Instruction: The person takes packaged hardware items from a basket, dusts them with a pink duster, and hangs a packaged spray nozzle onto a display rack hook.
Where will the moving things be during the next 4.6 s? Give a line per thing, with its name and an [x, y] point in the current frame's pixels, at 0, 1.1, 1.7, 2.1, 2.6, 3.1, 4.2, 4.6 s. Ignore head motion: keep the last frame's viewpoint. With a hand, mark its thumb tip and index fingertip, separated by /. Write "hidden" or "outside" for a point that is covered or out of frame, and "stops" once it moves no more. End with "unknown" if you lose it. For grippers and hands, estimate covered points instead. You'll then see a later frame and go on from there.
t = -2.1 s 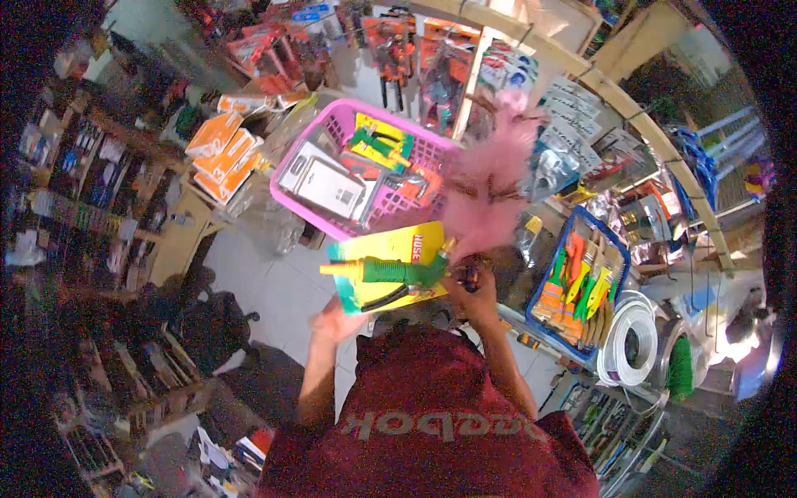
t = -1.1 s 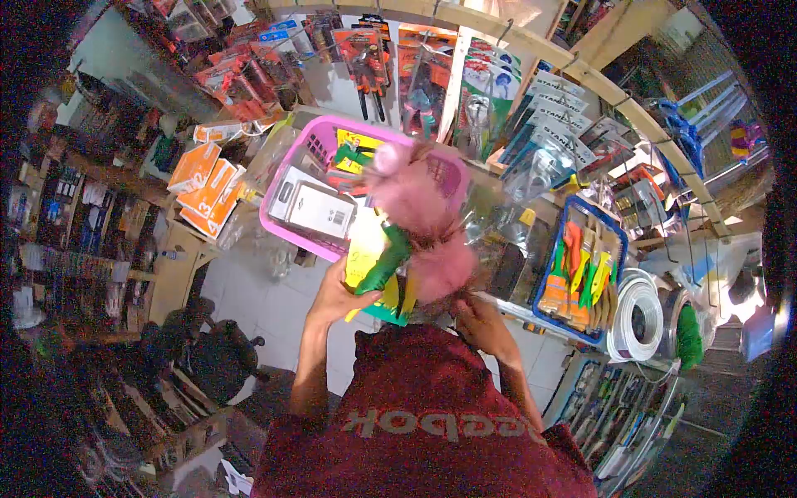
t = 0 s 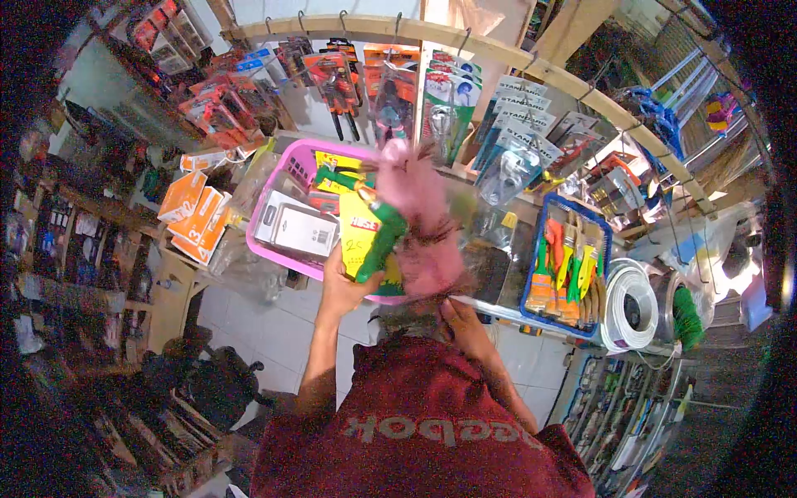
green spray nozzle on yellow card: [371, 239] [336, 230] [337, 220] [366, 268] [355, 291] [378, 335] [369, 237] [359, 253]
pink feather duster: [421, 224] [394, 238] [415, 232] [418, 240] [386, 262] [377, 303] [405, 212] [406, 234]
left hand: [383, 268]/[367, 234] [362, 249]/[331, 232] [357, 246]/[336, 220] [358, 294]/[362, 249] [340, 307]/[346, 259] [334, 310]/[365, 270] [388, 267]/[365, 241] [377, 263]/[355, 236]
right hand: [444, 306]/[445, 312] [428, 317]/[425, 335] [446, 317]/[449, 317] [465, 319]/[460, 312] [448, 315]/[445, 314] [459, 320]/[456, 307] [425, 311]/[432, 294] [453, 304]/[457, 291]

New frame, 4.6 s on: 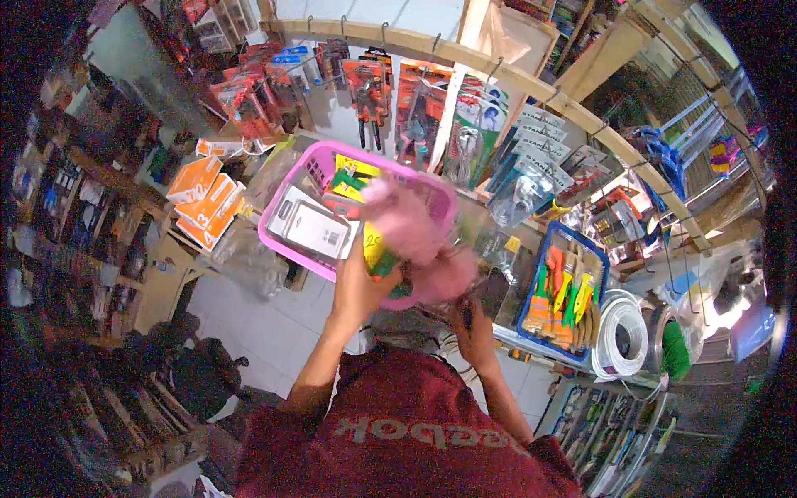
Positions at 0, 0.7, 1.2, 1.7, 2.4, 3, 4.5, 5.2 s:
green spray nozzle on yellow card: [380, 253] [361, 229] [338, 214] [321, 201] [380, 203] [415, 210] [355, 208] [362, 212]
pink feather duster: [421, 243] [424, 237] [420, 242] [399, 269] [435, 270] [450, 293] [417, 286] [388, 255]
left hand: [396, 264]/[379, 236] [377, 254]/[357, 236] [360, 231]/[336, 220] [351, 222]/[325, 214] [388, 229]/[391, 214] [428, 240]/[427, 220] [359, 220]/[359, 209] [343, 227]/[367, 218]
right hand: [459, 314]/[464, 302] [449, 312]/[455, 304] [439, 321]/[443, 316] [435, 336]/[438, 326] [458, 338]/[457, 340] [492, 337]/[481, 356] [462, 337]/[454, 344] [448, 319]/[446, 325]

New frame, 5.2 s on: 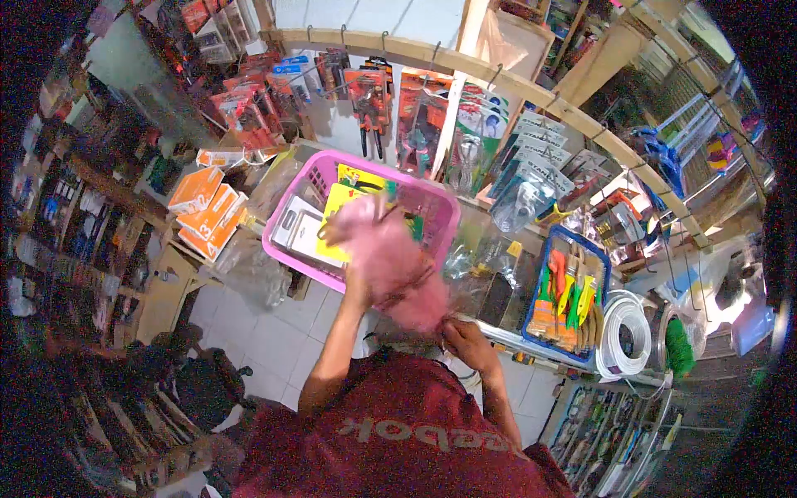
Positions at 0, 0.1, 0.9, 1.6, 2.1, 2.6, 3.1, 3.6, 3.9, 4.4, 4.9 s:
green spray nozzle on yellow card: [367, 222] [371, 232] [367, 232] [308, 199] [177, 90] [172, 34] [172, 40] [184, 49] [223, 28] [287, 36] [269, 39]
pink feather duster: [394, 264] [446, 247] [484, 258] [467, 264] [408, 271] [413, 271] [416, 276] [415, 277] [414, 278] [438, 296] [490, 277]
left hand: [349, 237]/[372, 228] [348, 237]/[376, 220] [328, 246]/[364, 219] [299, 193]/[286, 176] [176, 68]/[173, 43] [165, 15]/outside [162, 18]/outside [178, 27]/outside [217, 11]/outside [268, 17]/outside [240, 26]/[234, 5]
right hand: [454, 325]/[453, 331] [469, 318]/[464, 329] [487, 339]/[488, 326] [500, 327]/[499, 332] [452, 330]/[453, 332] [433, 340]/[434, 345] [434, 340]/[429, 355] [433, 339]/[426, 353] [431, 341]/[428, 353] [428, 353]/[423, 360] [429, 338]/[435, 333]

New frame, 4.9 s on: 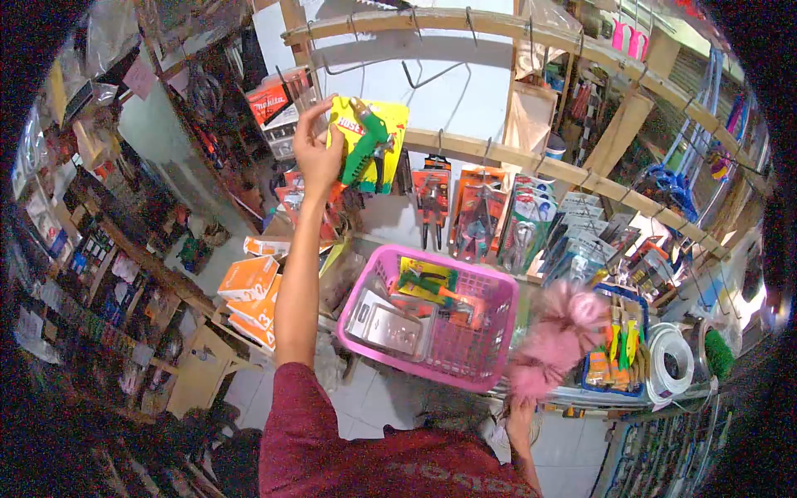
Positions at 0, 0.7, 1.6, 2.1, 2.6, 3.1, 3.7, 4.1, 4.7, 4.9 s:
green spray nozzle on yellow card: [367, 144] [478, 304] [519, 335] [528, 334] [497, 334] [430, 324] [376, 293] [403, 363] [433, 390] [438, 395]
pink feather duster: [557, 341] [625, 271] [653, 286] [657, 291] [573, 286] [475, 345] [459, 349] stops
left hand: [335, 126]/[329, 103] [450, 295]/[422, 265] [509, 313]/[519, 295] [521, 316]/[526, 299] [470, 315]/[478, 299] [393, 307]/[404, 293] [342, 271]/[355, 258] [375, 349]/[379, 339] [418, 375]/[419, 368] [421, 383]/[420, 374]
right hand: [509, 403]/[514, 399] [483, 342]/[504, 320] [526, 359]/[561, 331] [532, 358]/[562, 339] [545, 358]/[543, 354] [519, 361]/[523, 342] [429, 285]/[423, 259] [422, 356]/[422, 341] [458, 395]/[453, 373] [465, 401]/[459, 380]

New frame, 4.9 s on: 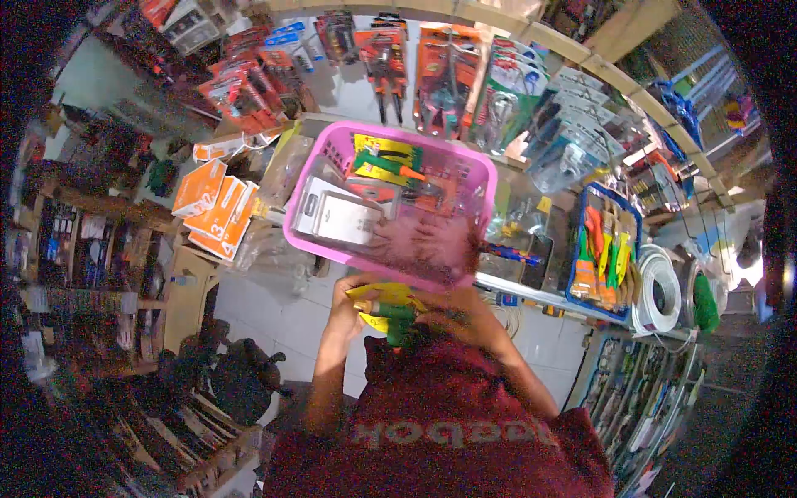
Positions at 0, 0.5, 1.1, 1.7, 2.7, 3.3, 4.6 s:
green spray nozzle on yellow card: [391, 310] [435, 309] [430, 308] [282, 225] [130, 22] [131, 28] [142, 21]
left hand: [374, 291]/[371, 280] [415, 298]/[414, 287] [413, 294]/[410, 282] [260, 207]/[264, 201] unknown
right hand: [422, 322]/[414, 295] [467, 321]/[460, 296] [461, 313]/[452, 290] [313, 232]/[289, 203] unknown

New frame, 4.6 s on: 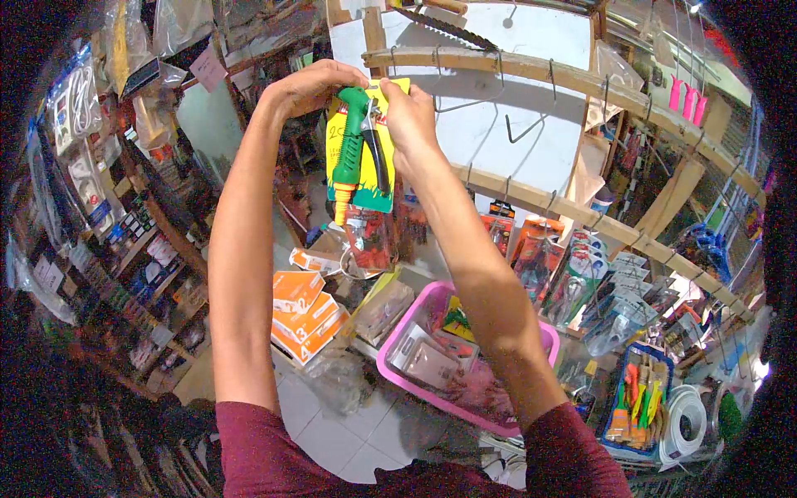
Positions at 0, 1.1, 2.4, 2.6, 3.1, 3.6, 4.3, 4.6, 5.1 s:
green spray nozzle on yellow card: [361, 144] [360, 158] [377, 158] [379, 156] [398, 137] [413, 125] [446, 146] [463, 158] [463, 158]
left hand: [362, 81]/[367, 89] [371, 98]/[373, 105] [368, 105]/[372, 111] [373, 109]/[376, 114] [394, 102]/[396, 93] [375, 177]/[370, 151] [420, 397]/[422, 391] [480, 349]/[480, 348] [480, 324]/[478, 330]
right hand: [383, 82]/[375, 87] [390, 102]/[388, 107] [389, 105]/[397, 111] [393, 106]/[405, 111] [409, 105]/[428, 104] [426, 96]/[436, 98] [578, 392]/[576, 383] [577, 421]/[578, 412] [588, 434]/[587, 424]

